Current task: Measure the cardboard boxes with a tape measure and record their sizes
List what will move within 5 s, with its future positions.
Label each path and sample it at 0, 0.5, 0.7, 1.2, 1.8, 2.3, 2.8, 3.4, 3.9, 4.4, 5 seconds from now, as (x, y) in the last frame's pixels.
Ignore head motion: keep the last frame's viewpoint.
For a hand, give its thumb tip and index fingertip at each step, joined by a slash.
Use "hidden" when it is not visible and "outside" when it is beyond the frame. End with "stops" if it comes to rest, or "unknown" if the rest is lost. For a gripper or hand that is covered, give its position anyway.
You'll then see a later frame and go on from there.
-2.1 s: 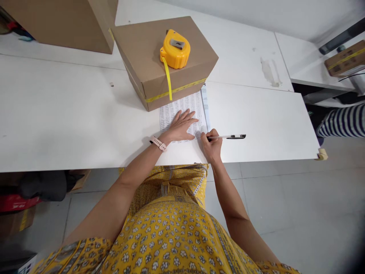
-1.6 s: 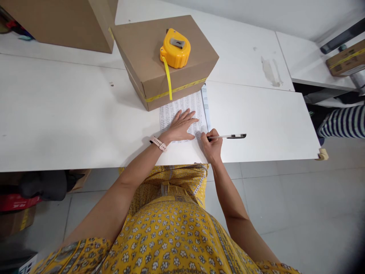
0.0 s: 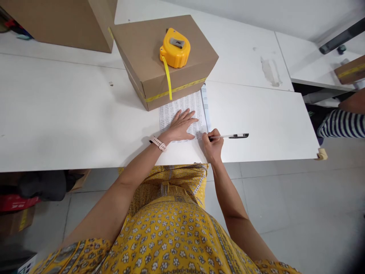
small cardboard box with yellow tape: (165, 63) (165, 63) (165, 63) (165, 63) (165, 63) (165, 63) (165, 63) (165, 63) (174, 95) (176, 116) (176, 116)
yellow tape measure: (175, 49) (175, 49) (175, 49) (175, 49) (175, 49) (175, 49) (171, 70) (84, 89) (89, 108) (118, 203) (178, 203)
black and clear pen: (229, 136) (229, 136) (228, 136) (236, 141) (248, 172) stops
left hand: (191, 137)/(197, 121) (192, 136)/(198, 121) (192, 137)/(197, 121) (192, 137)/(197, 121) (183, 150)/(191, 136) (192, 84)/(191, 37) (171, 92)/(182, 59) (78, 77)/(80, 71) (81, 104)/(86, 88) (112, 222)/(126, 169) (174, 202)/(177, 186)
right hand: (204, 133)/(209, 139) (204, 132)/(209, 139) (204, 132)/(209, 139) (212, 130)/(215, 138) (233, 136)/(231, 123) (233, 132)/(229, 124) (230, 132)/(225, 128) (239, 91)/(223, 85) (236, 134)/(225, 113) (227, 171)/(209, 159) (208, 193)/(189, 200)

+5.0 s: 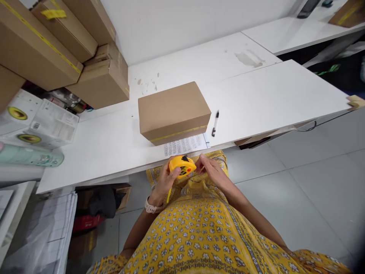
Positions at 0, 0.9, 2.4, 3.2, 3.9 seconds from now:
yellow tape measure: (182, 166) (112, 119) (120, 118) (174, 154) (183, 165)
left hand: (178, 165)/(181, 158) (111, 116)/(113, 112) (120, 113)/(123, 111) (172, 156)/(183, 139) (188, 169)/(191, 147)
right hand: (200, 154)/(195, 169) (207, 82)/(212, 93) (192, 93)/(197, 101) (164, 86)/(169, 92) (164, 85)/(172, 93)

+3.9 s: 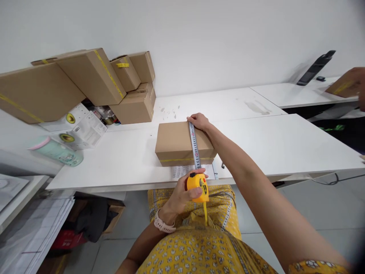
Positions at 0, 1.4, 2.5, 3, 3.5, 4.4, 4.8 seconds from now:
small cardboard box with yellow tape: (185, 144) (185, 137) (186, 128) (185, 128) (184, 134) (188, 144) (188, 144)
yellow tape measure: (197, 188) (149, 144) (184, 177) (185, 175) (177, 186) (196, 205) (176, 166)
left hand: (202, 192)/(205, 173) (157, 149)/(155, 134) (189, 184)/(192, 167) (190, 186)/(191, 167) (185, 199)/(179, 177) (202, 226)/(198, 192) (187, 181)/(182, 160)
right hand: (187, 117)/(191, 124) (208, 118)/(208, 122) (201, 114)/(192, 109) (200, 114)/(191, 110) (194, 123)/(197, 117) (216, 185)/(213, 193) (210, 182)/(206, 178)

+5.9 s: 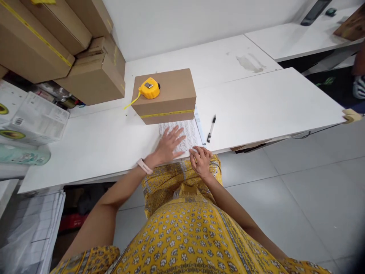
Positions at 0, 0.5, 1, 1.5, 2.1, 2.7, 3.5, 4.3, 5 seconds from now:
black and clear pen: (212, 129) (213, 132) (218, 143) (215, 141) (216, 141) (216, 141) stops
left hand: (183, 149)/(185, 134) (189, 164)/(186, 143) (194, 162)/(196, 149) (194, 156)/(197, 150) stops
right hand: (191, 155)/(189, 152) (211, 124)/(214, 120) (215, 135)/(211, 141) (199, 140)/(203, 143) (199, 143)/(205, 147) stops

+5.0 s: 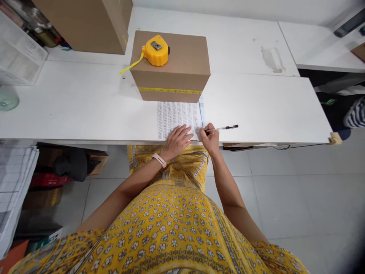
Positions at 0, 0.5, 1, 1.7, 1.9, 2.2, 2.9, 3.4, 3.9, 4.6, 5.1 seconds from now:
yellow tape measure: (156, 51) (156, 51) (156, 51) (156, 51) (156, 51) (156, 51) (156, 51) (156, 51) (154, 50) (172, 72) (144, 52)
left hand: (191, 141)/(193, 136) (190, 142)/(193, 136) (190, 141)/(193, 136) (191, 141)/(192, 136) (191, 141)/(192, 136) (190, 141)/(192, 136) (190, 142)/(193, 136) (187, 136)/(189, 130) (159, 73)/(147, 41) (171, 60)/(176, 62) (137, 41)/(148, 48)
right hand: (200, 128)/(204, 133) (200, 129)/(204, 134) (203, 128)/(206, 134) (203, 128)/(206, 134) (202, 129)/(206, 134) (202, 128)/(205, 134) (204, 128)/(207, 133) (226, 119)/(221, 110) (228, 118)/(224, 109) (220, 91)/(210, 90) (213, 31)/(207, 57)

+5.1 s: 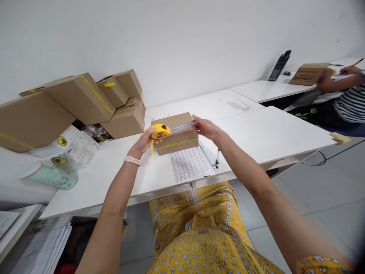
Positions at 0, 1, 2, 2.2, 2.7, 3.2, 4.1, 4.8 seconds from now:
yellow tape measure: (160, 132) (142, 131) (141, 131) (142, 130) (172, 173) (174, 141) (181, 144) (155, 155)
left hand: (157, 129)/(162, 129) (141, 127)/(145, 129) (139, 128)/(144, 129) (141, 127)/(144, 129) (167, 171)/(177, 167) (173, 131)/(178, 137) (179, 132)/(183, 140) (163, 153)/(155, 149)
right hand: (191, 115)/(193, 124) (190, 119)/(195, 123) (191, 119)/(196, 124) (192, 118)/(196, 123) (180, 112)/(182, 119) (184, 116)/(183, 117) (172, 119)/(170, 118) (193, 111)/(192, 113)

